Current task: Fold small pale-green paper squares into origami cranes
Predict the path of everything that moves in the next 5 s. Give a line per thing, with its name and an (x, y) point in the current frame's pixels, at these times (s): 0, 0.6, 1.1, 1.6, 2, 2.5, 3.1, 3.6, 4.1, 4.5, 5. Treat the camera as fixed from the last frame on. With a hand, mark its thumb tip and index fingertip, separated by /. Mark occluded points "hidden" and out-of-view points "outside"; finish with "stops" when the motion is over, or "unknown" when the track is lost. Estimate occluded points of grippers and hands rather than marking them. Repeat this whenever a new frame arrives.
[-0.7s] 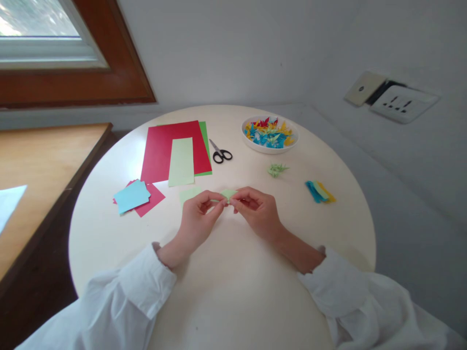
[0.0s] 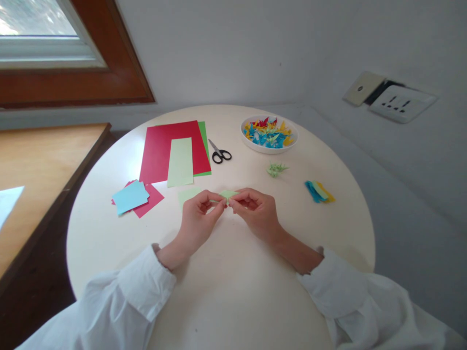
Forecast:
left hand: (227, 202)/(223, 204) (229, 201)/(216, 199) (228, 203)/(219, 194) (228, 202)/(223, 213) (229, 200)/(221, 213) (232, 202)/(232, 208) (232, 203)/(228, 213) (227, 205)/(223, 215) (231, 204)/(226, 206) (228, 200)/(225, 206) (226, 198)/(217, 202)
right hand: (229, 203)/(232, 204) (229, 200)/(239, 202) (229, 205)/(237, 195) (228, 207)/(230, 196) (231, 203)/(228, 188) (232, 202)/(231, 187) (231, 205)/(229, 190) (231, 202)/(228, 194) (232, 199)/(234, 190) (225, 207)/(227, 210) (232, 201)/(233, 198)

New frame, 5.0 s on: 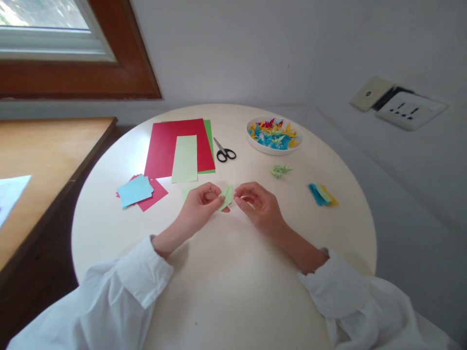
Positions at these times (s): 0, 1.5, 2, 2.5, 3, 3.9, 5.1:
left hand: (229, 196)/(220, 199) (230, 199)/(228, 197) (231, 202)/(229, 198) (236, 200)/(230, 194) (230, 204)/(231, 201) (234, 201)/(229, 200) (235, 199)/(227, 200)
right hand: (236, 199)/(236, 196) (231, 209)/(228, 208) (231, 206)/(230, 208) (232, 202)/(233, 203) (230, 201)/(233, 201) (231, 201)/(233, 201) (232, 199)/(241, 189)

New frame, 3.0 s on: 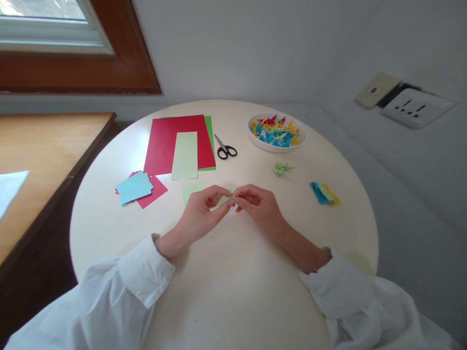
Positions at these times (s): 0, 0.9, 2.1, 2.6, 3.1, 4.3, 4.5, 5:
right hand: (231, 199)/(234, 199) (232, 199)/(234, 199) (233, 197)/(243, 187) (237, 191)/(241, 186) (236, 191)/(238, 199) (231, 199)/(230, 191) stops

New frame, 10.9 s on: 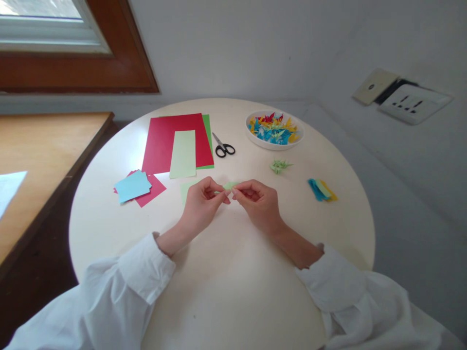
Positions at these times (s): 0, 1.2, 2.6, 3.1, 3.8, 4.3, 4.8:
pale-green partly folded paper crane: (228, 192) (227, 188) (225, 191) (231, 203) (229, 201) (230, 200) (231, 195)
left hand: (234, 190)/(222, 195) (231, 191)/(226, 199) (227, 191)/(228, 200) (231, 205)/(234, 183) (228, 204)/(233, 184) (229, 203)/(232, 186) (228, 197)/(222, 188)
right hand: (232, 191)/(234, 193) (234, 189)/(237, 180) (237, 182)/(240, 198) (230, 194)/(231, 182) (228, 193)/(233, 185) (228, 196)/(228, 185) (236, 190)/(233, 181)

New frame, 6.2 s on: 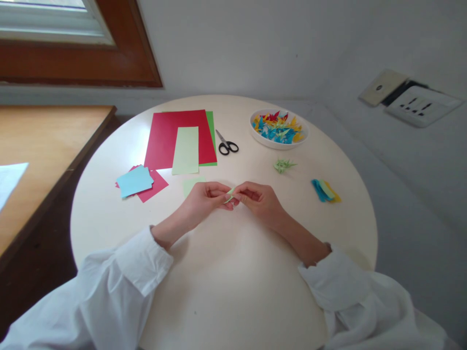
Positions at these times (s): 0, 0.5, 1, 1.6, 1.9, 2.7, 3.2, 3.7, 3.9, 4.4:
pale-green partly folded paper crane: (231, 193) (231, 191) (231, 189) (231, 191) (231, 191) (233, 184) (228, 188) (219, 168) (220, 169) (219, 174)
left hand: (237, 194)/(237, 197) (240, 195)/(236, 195) (239, 194)/(235, 196) (238, 194)/(234, 197) (236, 193)/(232, 198) (236, 188)/(229, 186) (234, 191)/(228, 197) (225, 169)/(222, 171) (224, 174)/(222, 174) (226, 175)/(220, 182)
right hand: (233, 195)/(232, 199) (233, 196)/(233, 198) (234, 195)/(234, 196) (234, 195)/(234, 198) (232, 195)/(233, 198) (238, 184)/(239, 179) (229, 187)/(235, 194) (223, 170)/(224, 169) (223, 175)/(222, 174) (223, 179)/(222, 187)

